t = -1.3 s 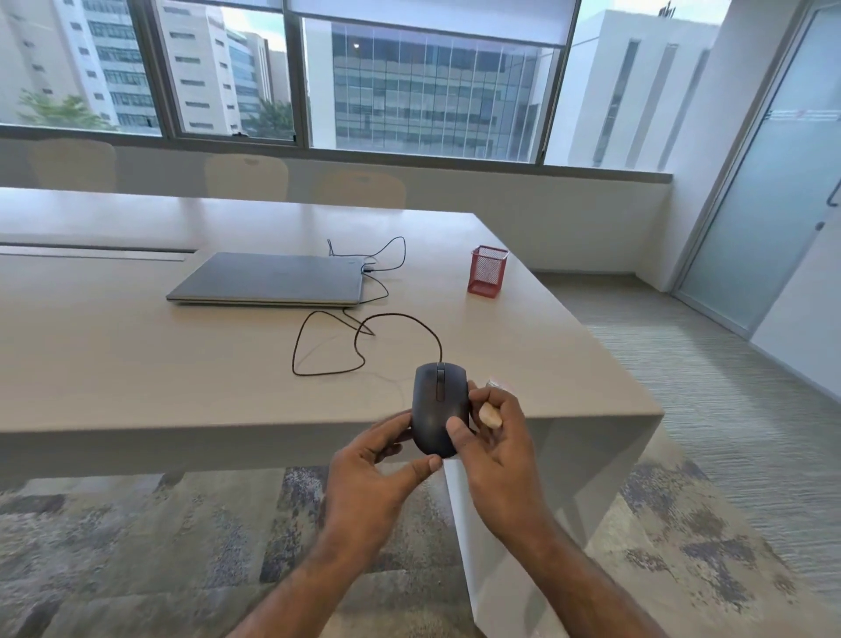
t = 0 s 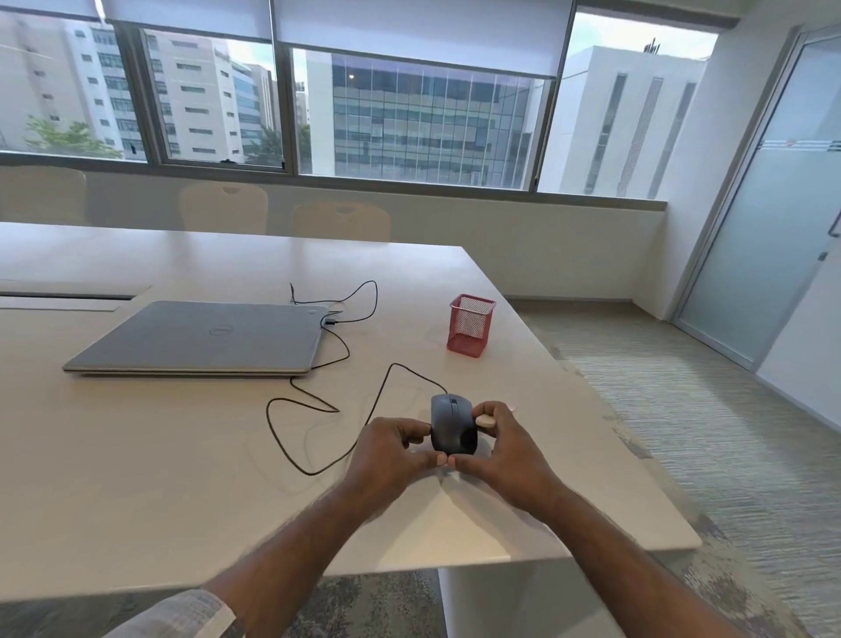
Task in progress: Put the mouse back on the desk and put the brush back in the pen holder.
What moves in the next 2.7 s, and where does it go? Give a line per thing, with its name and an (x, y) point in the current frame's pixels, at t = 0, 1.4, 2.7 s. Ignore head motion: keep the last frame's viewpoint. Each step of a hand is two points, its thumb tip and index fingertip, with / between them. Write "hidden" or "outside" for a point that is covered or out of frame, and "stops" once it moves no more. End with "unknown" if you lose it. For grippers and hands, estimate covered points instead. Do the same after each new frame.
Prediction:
small wooden-handled brush: (486, 421) (522, 370) (473, 302)
left hand: (452, 462)/(445, 438) (401, 450)/(365, 406) (391, 433)/(358, 388)
right hand: (443, 460)/(469, 416) (504, 361)/(496, 358) (488, 292)/(477, 298)

